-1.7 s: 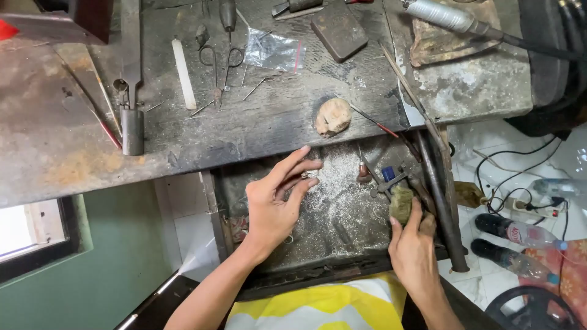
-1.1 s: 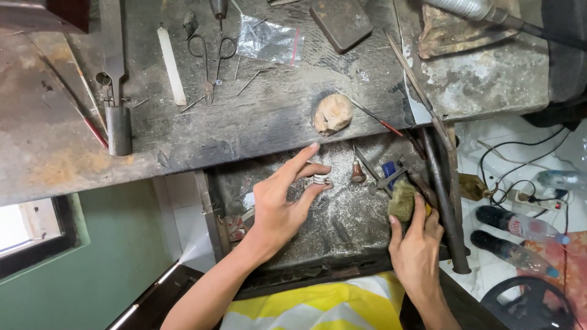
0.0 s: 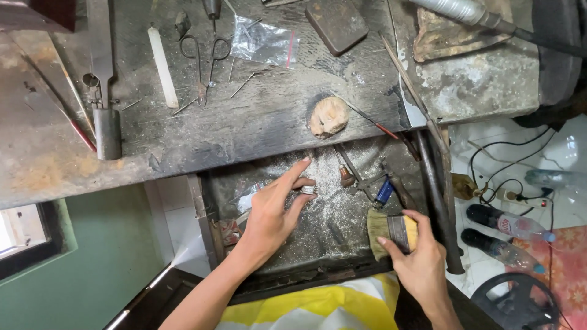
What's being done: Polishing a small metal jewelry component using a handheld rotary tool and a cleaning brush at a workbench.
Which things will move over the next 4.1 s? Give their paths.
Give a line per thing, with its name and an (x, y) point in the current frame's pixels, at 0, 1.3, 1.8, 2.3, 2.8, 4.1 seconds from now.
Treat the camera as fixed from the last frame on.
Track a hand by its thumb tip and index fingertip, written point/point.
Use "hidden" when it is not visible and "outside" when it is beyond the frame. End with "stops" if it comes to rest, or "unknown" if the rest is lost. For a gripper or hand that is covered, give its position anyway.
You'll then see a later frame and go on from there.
small silver ring: (308, 190) (308, 188) (305, 178) (313, 172) hidden (323, 171)
flat brush with yellow handle: (393, 234) (361, 177) (358, 171) (351, 174) (348, 190) (387, 166)
left hand: (312, 196)/(306, 161) (314, 192)/(313, 184) (309, 186)/(302, 182) (319, 183)/(321, 179) (329, 201)/(315, 172) (330, 179)/(324, 180)
right hand: (382, 240)/(405, 215) (353, 188)/(366, 187) (361, 184)/(364, 177) (354, 188)/(360, 178) (349, 203)/(352, 198) (383, 182)/(394, 170)

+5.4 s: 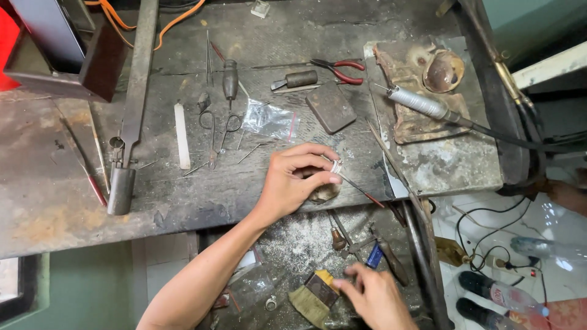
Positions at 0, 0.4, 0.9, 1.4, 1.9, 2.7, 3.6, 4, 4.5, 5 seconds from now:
small silver ring: (337, 168) (331, 170) (328, 168) (331, 168) (332, 169) (332, 168) (321, 156) (318, 153) (324, 163) (329, 168)
silver rotary tool handpiece: (418, 103) (418, 103) (418, 103) (418, 103) (418, 103) (418, 103) (409, 105) (405, 113) (384, 176) (382, 178)
left hand: (340, 177)/(336, 173) (335, 179)/(331, 176) (329, 176)/(317, 155) (332, 179)/(324, 144) (335, 178)/(326, 141) (332, 177)/(324, 140) (323, 161)/(323, 147) (325, 159)/(316, 145) (329, 171)/(318, 163) (322, 170)/(327, 164)
right hand: (336, 283)/(345, 273) (338, 184)/(345, 166) (339, 173)/(335, 164) (338, 174)/(340, 163) (336, 174)/(340, 166) (337, 172)/(338, 168) (408, 113)/(428, 96) (412, 110)/(415, 102) (371, 172)/(394, 162) (377, 176)/(390, 168)

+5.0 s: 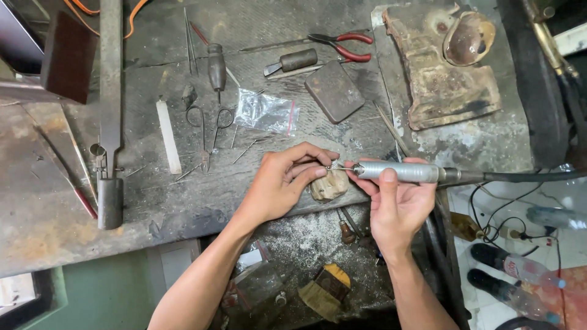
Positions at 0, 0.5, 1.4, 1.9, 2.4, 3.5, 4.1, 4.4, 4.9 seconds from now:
right hand: (391, 172)/(407, 161) (386, 172)/(406, 161) (381, 168)/(406, 160) (379, 163)/(402, 157) stops

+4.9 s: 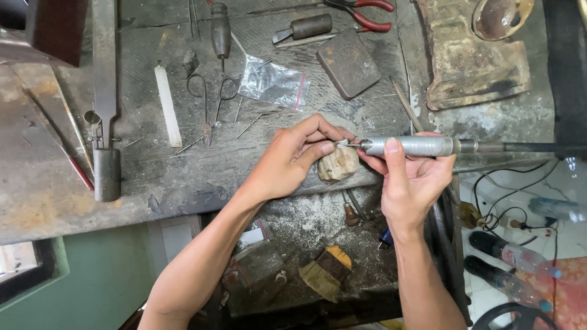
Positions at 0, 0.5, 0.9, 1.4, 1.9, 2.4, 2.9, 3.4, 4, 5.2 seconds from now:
silver rotary tool handpiece: (407, 146) (408, 146) (407, 145) (406, 145) (406, 145) (406, 146) (407, 146) (407, 146) (406, 148) (415, 155)
left hand: (331, 145)/(343, 139) (331, 143)/(343, 139) (331, 144)/(343, 140) (329, 143)/(344, 139) (328, 143)/(345, 140) (328, 143)/(344, 140) (326, 143)/(345, 140) (326, 142)/(345, 139) (324, 140)/(344, 139) (338, 148)/(338, 120)
right hand: (395, 141)/(416, 134) (397, 140)/(417, 134) (398, 140)/(417, 132) (397, 139)/(417, 131) (396, 140)/(417, 132) (395, 141)/(416, 133) (396, 140)/(418, 133) (396, 139)/(420, 132) (394, 142)/(416, 136) (407, 153)/(427, 146)

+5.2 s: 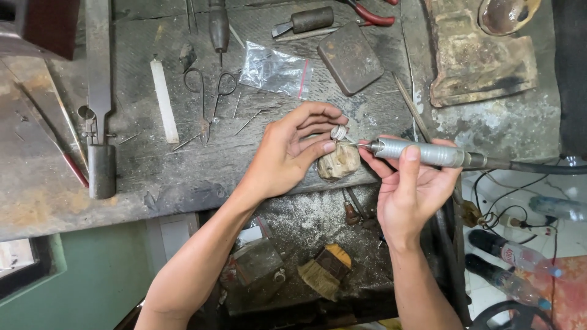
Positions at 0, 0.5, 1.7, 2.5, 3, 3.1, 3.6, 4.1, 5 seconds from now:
small silver ring: (338, 133) (336, 139) (349, 142) stops
left hand: (338, 146)/(339, 116) (341, 146)/(345, 137) (341, 147)/(347, 144) (340, 145)/(343, 145) stops
right hand: (409, 150)/(430, 143) (410, 151)/(430, 143) (404, 146)/(430, 141) (400, 142)/(426, 140) stops

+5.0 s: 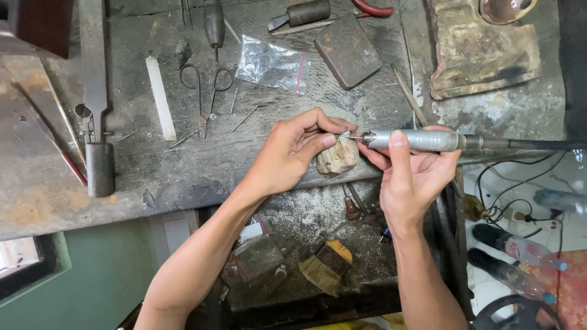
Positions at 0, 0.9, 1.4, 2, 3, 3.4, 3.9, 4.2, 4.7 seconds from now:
silver rotary tool handpiece: (412, 140) (411, 140) (411, 139) (413, 139) (412, 140) (412, 140) (419, 145) (429, 148) (417, 144)
left hand: (335, 137)/(340, 137) (333, 137)/(340, 135) (332, 136)/(341, 134) (334, 135)/(340, 135) (332, 134)/(340, 134) (330, 133)/(341, 133) (331, 134)/(340, 134) (330, 137)/(342, 133) (337, 143)/(340, 119)
right hand: (398, 136)/(424, 130) (397, 136)/(423, 130) (398, 135)/(422, 129) (398, 136)/(424, 130) (399, 136)/(425, 129) (399, 137)/(424, 131) (407, 140)/(433, 134) (418, 145)/(443, 138) (400, 144)/(433, 131)

